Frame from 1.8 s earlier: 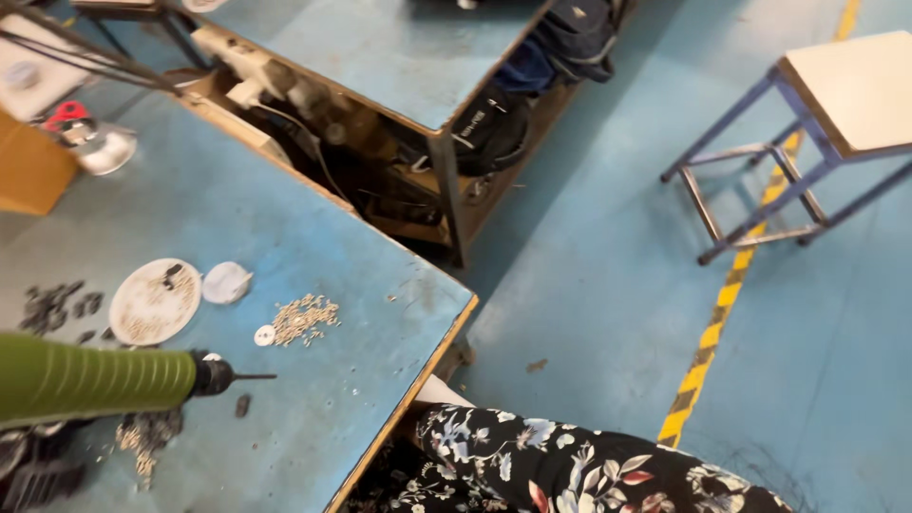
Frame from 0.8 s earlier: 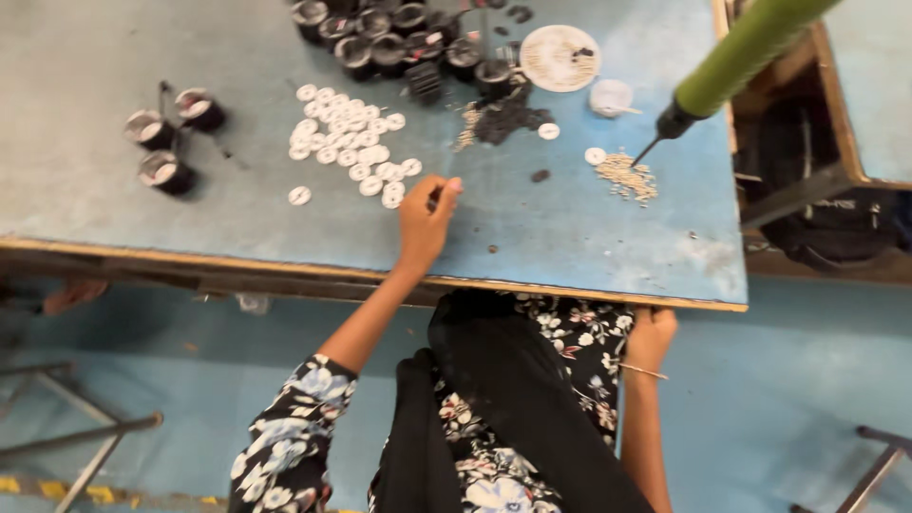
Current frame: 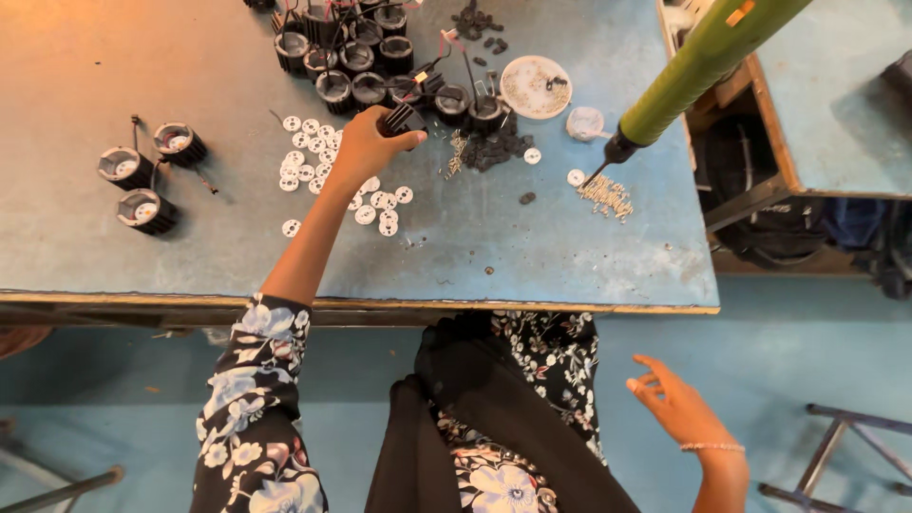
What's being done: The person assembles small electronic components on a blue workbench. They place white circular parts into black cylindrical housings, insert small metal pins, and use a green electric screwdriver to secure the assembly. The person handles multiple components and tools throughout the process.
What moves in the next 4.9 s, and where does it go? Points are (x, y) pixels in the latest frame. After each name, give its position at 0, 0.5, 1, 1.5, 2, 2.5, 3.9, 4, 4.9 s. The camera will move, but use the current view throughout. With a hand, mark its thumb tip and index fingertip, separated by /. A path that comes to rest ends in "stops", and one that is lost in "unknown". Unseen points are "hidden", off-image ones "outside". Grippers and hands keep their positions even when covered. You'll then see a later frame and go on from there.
black finned cylindrical housing with wire: (398, 120) (368, 84) (475, 246) (520, 288) (567, 331) (520, 325) (583, 328) (575, 323) (583, 303)
left hand: (419, 136)/(398, 120) (330, 67)/(386, 79) (451, 269)/(439, 221) (466, 293)/(458, 252) (494, 339)/(487, 287) (462, 306)/(468, 282) (535, 337)/(527, 292) (537, 334)/(524, 294) (602, 331)/(579, 280)
right hand: (630, 385)/(635, 360) (622, 357)/(624, 333) (584, 330)/(582, 305) (557, 346)/(545, 305) (552, 333)/(544, 316) (521, 340)/(518, 326) (816, 466)/(805, 450) (685, 375)/(697, 361) (587, 318)/(589, 299)

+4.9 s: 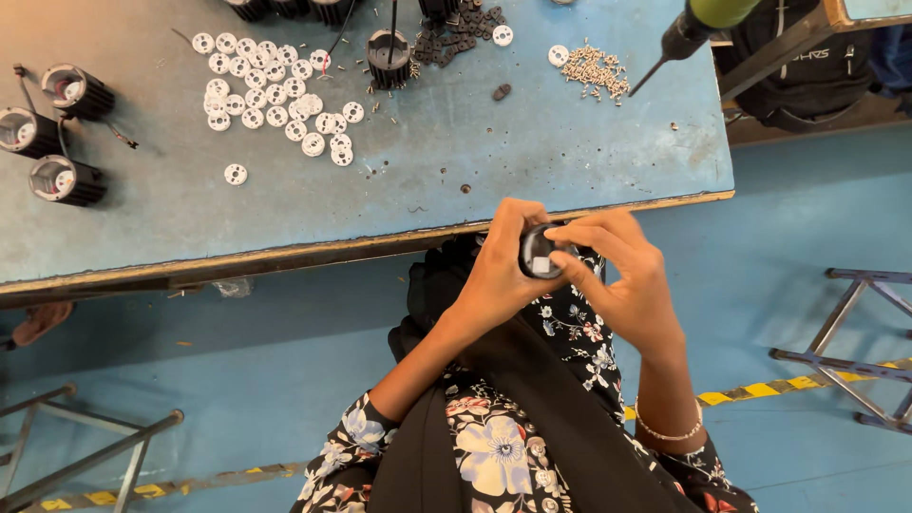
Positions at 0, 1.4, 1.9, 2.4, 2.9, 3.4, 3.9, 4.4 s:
black finned cylindrical housing with wire: (542, 252) (528, 172) (529, 177) (528, 175) (537, 185) (538, 185) (527, 165) (532, 176)
left hand: (572, 270)/(545, 216) (547, 188)/(527, 128) (529, 174)/(516, 140) (520, 174)/(525, 150) (525, 182)/(527, 174) (528, 181)/(526, 171) (523, 176)/(524, 166) (522, 174)/(520, 164)
right hand: (553, 261)/(555, 239) (552, 156)/(548, 147) (538, 186)/(546, 154) (538, 166)/(542, 156) (551, 175)/(547, 168) (527, 214)/(534, 156) (534, 171)/(530, 150) (545, 154)/(538, 153)

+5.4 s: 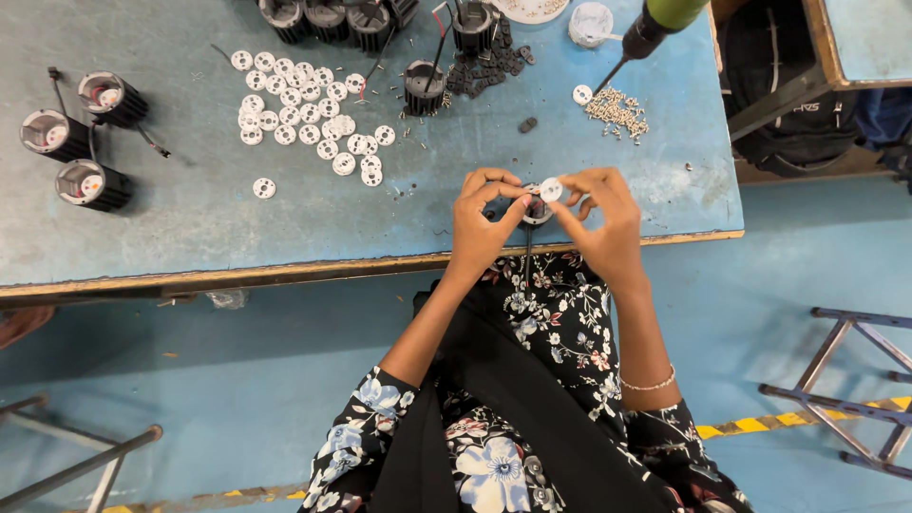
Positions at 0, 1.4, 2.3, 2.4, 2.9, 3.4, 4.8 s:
white circular plastic disc: (550, 190) (541, 193) (550, 199) (551, 198) (550, 200) (548, 201) (554, 209)
left hand: (527, 200)/(523, 193) (532, 200)/(526, 196) (539, 206)/(534, 196) (541, 207)/(538, 194) (542, 208)/(537, 197) (541, 205)/(534, 199) (539, 211)/(531, 170)
right hand: (554, 204)/(563, 181) (544, 202)/(552, 186) (556, 203)/(556, 197) (556, 202)/(558, 197) (555, 201)/(557, 198) (551, 206)/(551, 200) (565, 215)/(562, 206)

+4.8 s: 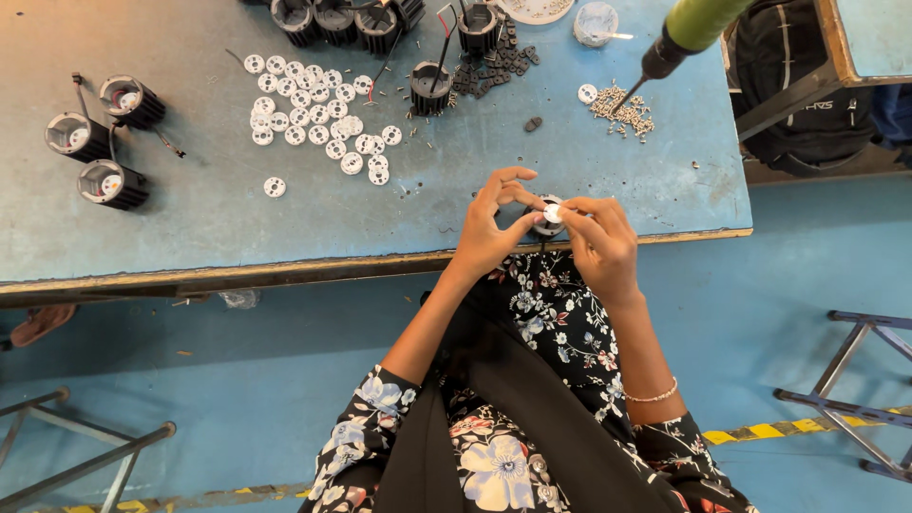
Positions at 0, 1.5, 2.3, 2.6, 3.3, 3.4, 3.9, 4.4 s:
black finned cylindrical housing with wire: (547, 217) (543, 219) (542, 218) (545, 201) (536, 207) (536, 207) (534, 203) (533, 211)
white circular plastic disc: (553, 212) (543, 206) (543, 205) (541, 204) (537, 193) stops
left hand: (541, 216)/(532, 175) (539, 214)/(526, 189) (540, 212)/(541, 200) (533, 210)/(532, 200) (528, 201)/(529, 189) (527, 199)/(529, 190) (524, 200)/(525, 190) (524, 205)/(523, 196)
right hand: (567, 219)/(563, 210) (549, 211)/(553, 206) (547, 224)/(557, 195) (529, 223)/(552, 177) (546, 197)/(547, 192) (546, 196)/(546, 190) (636, 110)/(634, 99) (615, 44)/(615, 41)

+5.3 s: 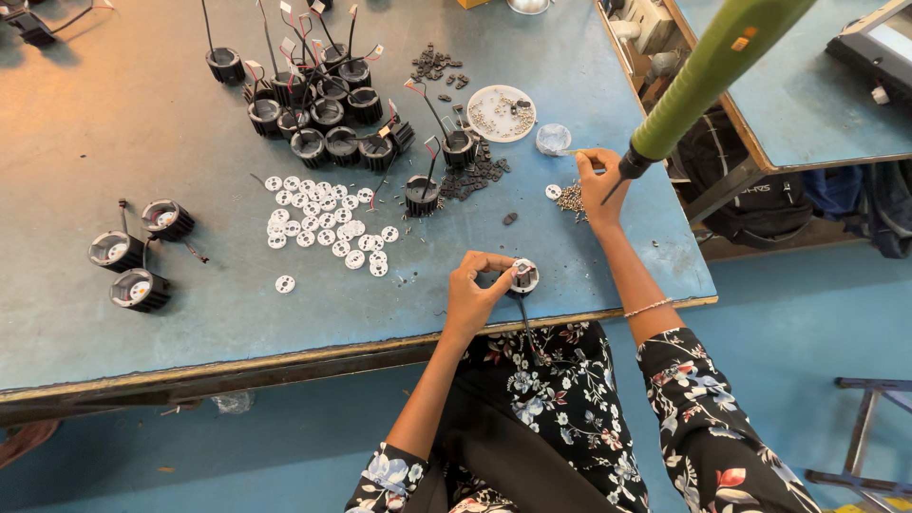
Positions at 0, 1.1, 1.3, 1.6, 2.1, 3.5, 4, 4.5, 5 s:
thin paste applicator stick: (569, 151) (564, 150) (572, 169) (613, 233) (550, 260) (548, 260) (546, 259) (536, 272) (540, 269)
right hand: (582, 153)/(581, 154) (576, 152)/(572, 153) (595, 174)/(590, 175) (642, 238)/(634, 238) (574, 260)/(565, 260) (566, 260)/(563, 264) (562, 270)/(563, 262) (548, 292)/(547, 285) (560, 283)/(551, 275)

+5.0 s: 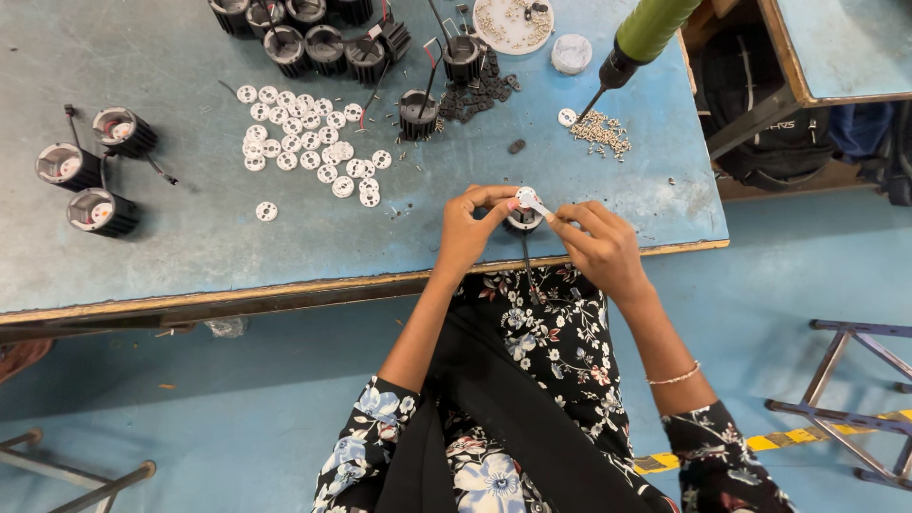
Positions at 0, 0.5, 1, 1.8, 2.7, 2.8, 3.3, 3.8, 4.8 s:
thin paste applicator stick: (542, 209) (545, 210) (550, 201) (547, 206) (551, 207) (550, 209) (551, 207) (558, 202) (594, 53)
right hand: (560, 227)/(551, 217) (570, 226)/(560, 216) (568, 210)/(564, 196) (571, 220)/(562, 212) (571, 220)/(565, 211) (569, 225)/(560, 216) (568, 219)/(563, 209) (581, 215)/(578, 208) (651, 147)/(642, 143)

